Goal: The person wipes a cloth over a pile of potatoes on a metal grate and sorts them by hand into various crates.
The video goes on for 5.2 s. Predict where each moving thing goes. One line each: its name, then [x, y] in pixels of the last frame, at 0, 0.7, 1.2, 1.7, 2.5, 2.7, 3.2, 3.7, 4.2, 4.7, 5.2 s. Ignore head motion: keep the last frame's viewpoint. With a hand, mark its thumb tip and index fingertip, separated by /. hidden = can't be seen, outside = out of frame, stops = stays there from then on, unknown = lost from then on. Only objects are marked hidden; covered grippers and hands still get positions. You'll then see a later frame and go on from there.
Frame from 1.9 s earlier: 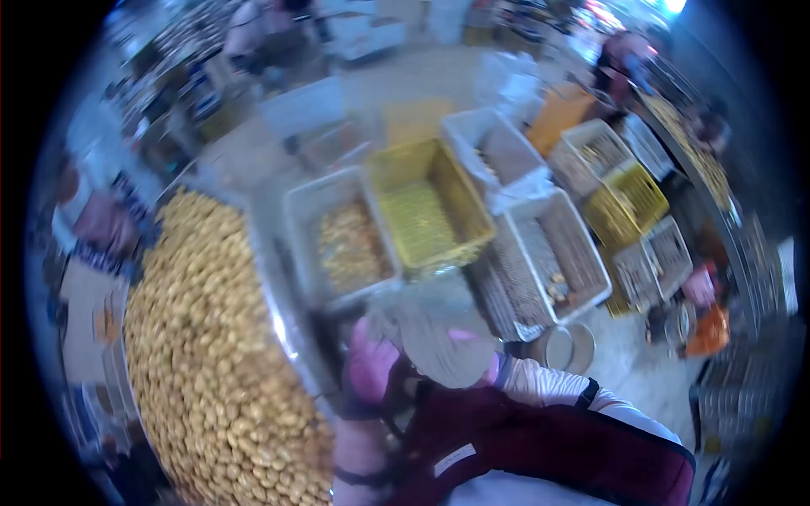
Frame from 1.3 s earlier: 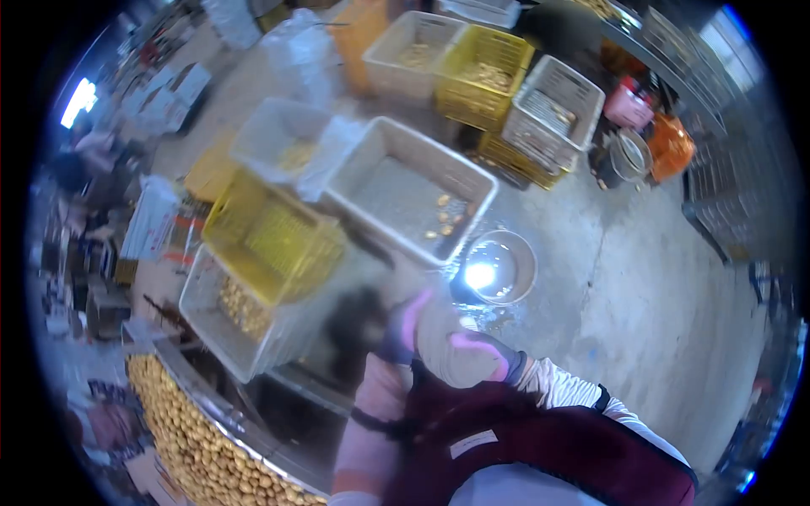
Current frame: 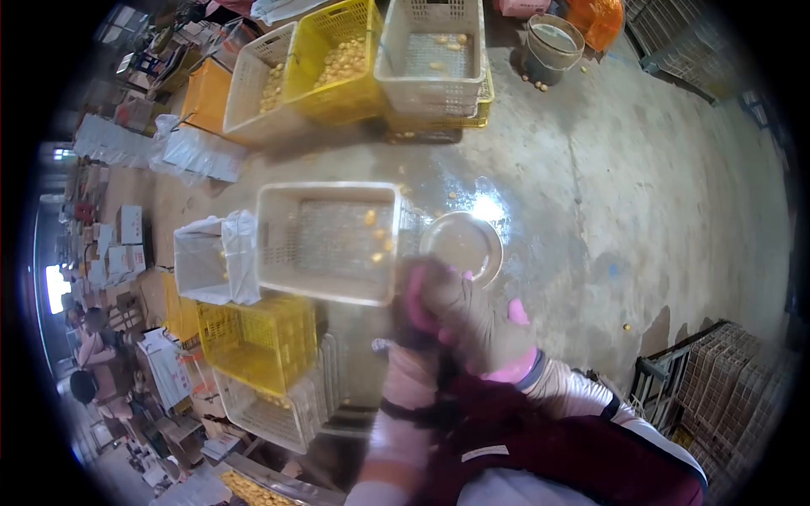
grey cloth: [471, 323] [462, 277] [465, 269] [496, 316] [494, 320] [485, 319] [455, 309] [481, 324] [484, 357] [527, 338] [522, 374]
left hand: [457, 292]/[437, 264] [453, 246]/[444, 249] [431, 232]/[413, 217] [525, 333]/[532, 322] [504, 310]/[500, 282] [503, 309]/[496, 296] [474, 262]/[466, 264] [448, 303]/[455, 276] [475, 337]/[480, 327] [487, 343]/[479, 332] [527, 304]/[530, 309]
right hand: [469, 329]/[455, 309] [464, 293]/[468, 278] [492, 256]/[467, 258] [487, 273]/[477, 257] [478, 401]/[479, 390] [462, 401]/[463, 394] [450, 326]/[446, 314] [479, 307]/[463, 297] [465, 348]/[455, 324] [534, 298]/[525, 265] [477, 464]/[472, 461]

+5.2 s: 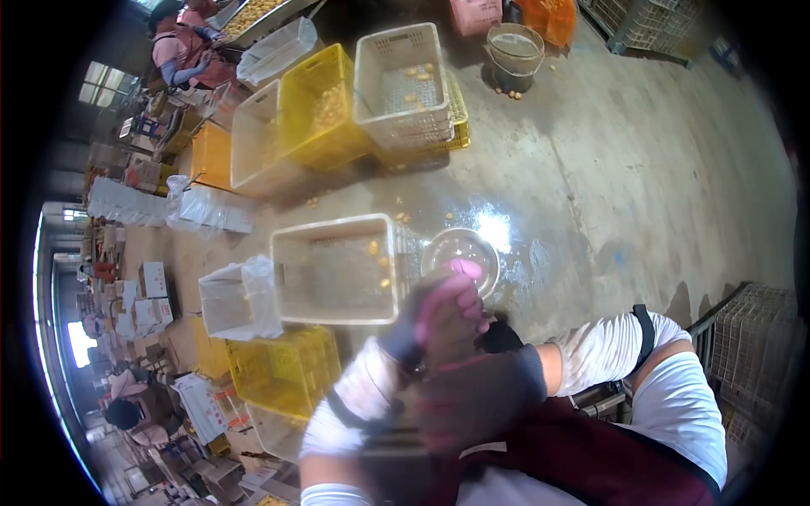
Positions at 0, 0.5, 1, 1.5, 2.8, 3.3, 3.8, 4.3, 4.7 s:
grey cloth: [449, 335] [459, 295] [449, 286] [371, 336] outside outside outside stops
left hand: [468, 286]/[474, 290] [483, 275]/[482, 270] [458, 255]/[458, 254] [342, 347]/[341, 339] outside outside outside outside outside
right hand: [442, 429]/[435, 425] [437, 365]/[432, 357] [439, 329]/[435, 325] [379, 397]/[372, 397] outside outside outside outside outside

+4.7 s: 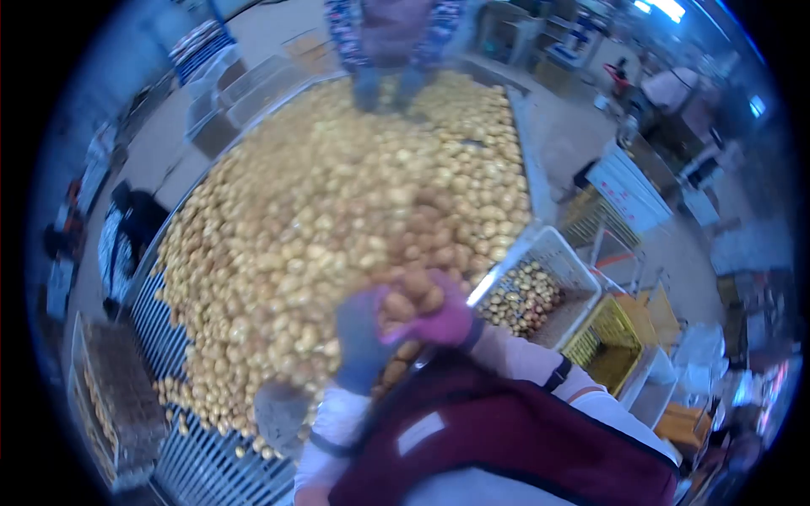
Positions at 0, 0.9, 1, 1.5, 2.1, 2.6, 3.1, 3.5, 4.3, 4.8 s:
handful of potatoes: hidden hidden hidden hidden hidden hidden hidden hidden [383, 319] [566, 315]
left hand: [407, 322]/[381, 286] [351, 341]/[341, 319] [360, 339]/[347, 315] [377, 322]/[353, 304] [381, 317]/[368, 311] [411, 319]/[400, 301] [315, 338]/[307, 326] [369, 322]/[366, 313] [348, 330]/[334, 310] [368, 288]/[353, 263]
right hand: [422, 280]/[395, 289] [486, 308]/[483, 299] [415, 326]/[408, 316] [406, 298]/[396, 277] [419, 285]/[417, 293] [452, 280]/[433, 291] [602, 337]/[599, 331] [387, 343]/[373, 333] [380, 332]/[375, 324] [577, 306]/[571, 300]

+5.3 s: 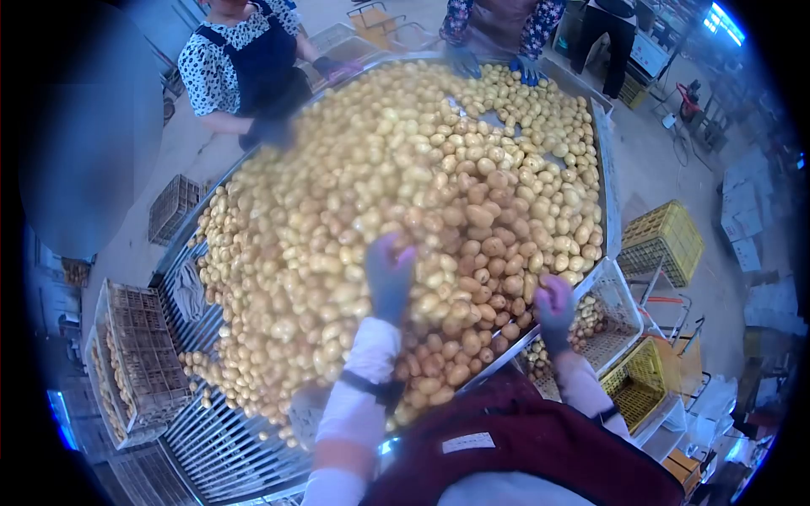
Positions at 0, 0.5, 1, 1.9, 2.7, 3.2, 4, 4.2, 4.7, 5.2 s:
handful of potatoes: hidden hidden hidden [446, 242] [514, 330] hidden hidden hidden hidden hidden
handful of potatoes: hidden hidden hidden hidden hidden hidden hidden hidden [457, 324] [640, 403]
left hand: [412, 253]/[397, 240] [390, 313]/[389, 294] [425, 315]/[425, 290] [382, 268]/[376, 253] [515, 375]/[516, 340] [459, 297]/[459, 272] [422, 231]/[416, 204] [425, 229]/[411, 205] [467, 333]/[454, 309] [486, 326]/[479, 298]
right hand: [545, 298]/[547, 289] [552, 297]/[550, 285] [466, 291]/[477, 260] [438, 255]/[439, 235] [512, 330]/[499, 325] [634, 392]/[632, 386] [445, 275]/[448, 256] [447, 275]/[447, 266] [475, 302]/[451, 305] [653, 394]/[644, 386]

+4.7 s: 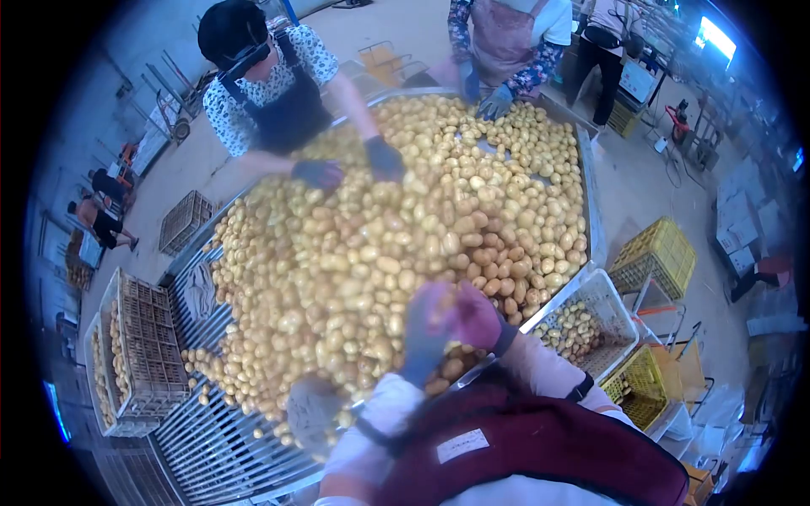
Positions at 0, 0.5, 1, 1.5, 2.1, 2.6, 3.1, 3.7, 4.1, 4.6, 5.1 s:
handful of potatoes: [448, 305] [637, 399] hidden hidden hidden hidden hidden hidden hidden hidden hidden
handful of potatoes: hidden hidden hidden [449, 201] [461, 260] [601, 342] hidden hidden hidden hidden hidden
yellow potato: hidden hidden hidden hidden hidden hidden hidden hidden hidden [557, 281] [697, 379]
left hand: [456, 308]/[445, 290] [475, 310]/[468, 286] [473, 299]/[463, 278] [450, 309]/[443, 290] [435, 294]/[422, 274] [546, 349]/[546, 309] [439, 327]/[440, 313] [445, 324]/[451, 309] [445, 326]/[452, 307] [448, 334]/[449, 311] [453, 321]/[448, 297]
right hand: [464, 287]/[444, 292] [651, 389]/[639, 382] [513, 247]/[517, 220] [454, 206]/[450, 190] [459, 246]/[449, 234] [613, 335]/[605, 340] [592, 340]/[599, 333] [429, 187]/[427, 174] [394, 199]/[390, 186] [570, 265]/[554, 260] [685, 382]/[684, 380]

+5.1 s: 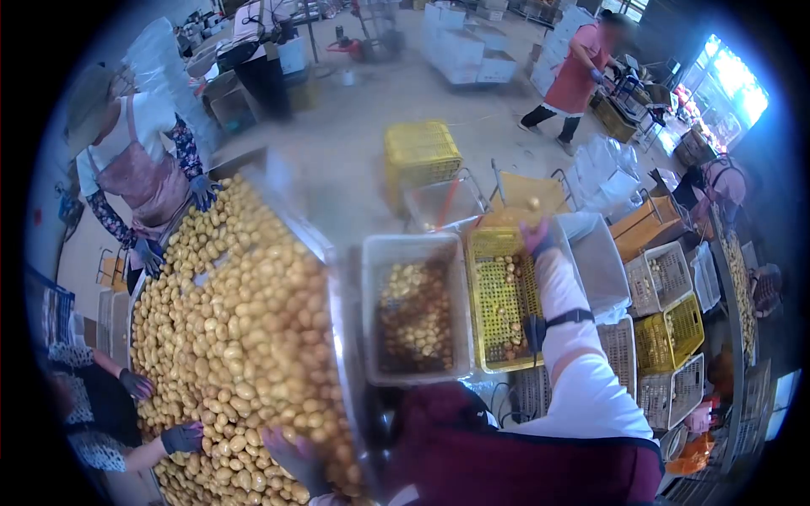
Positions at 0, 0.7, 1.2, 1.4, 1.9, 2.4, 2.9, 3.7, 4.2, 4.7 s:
handful of potatoes: hidden hidden hidden hidden hidden hidden [207, 384] [242, 383] [382, 334] hidden
left hand: [296, 437]/[275, 428] [355, 417]/[309, 399] [321, 469]/[291, 466] [315, 468]/[287, 466] [305, 469]/[281, 466] [243, 418]/[225, 416] [240, 420]/[233, 423] [229, 423]/[221, 423] [290, 409]/[264, 397] [249, 434]/[239, 431]
right hand: [525, 220]/[523, 218] [403, 348]/[384, 344] [339, 362]/[327, 327] [277, 400]/[250, 376] [204, 354]/[184, 337] [207, 393]/[192, 387] [211, 384]/[200, 381] [226, 363]/[225, 380] [385, 309]/[376, 322] [345, 337]/[340, 323]

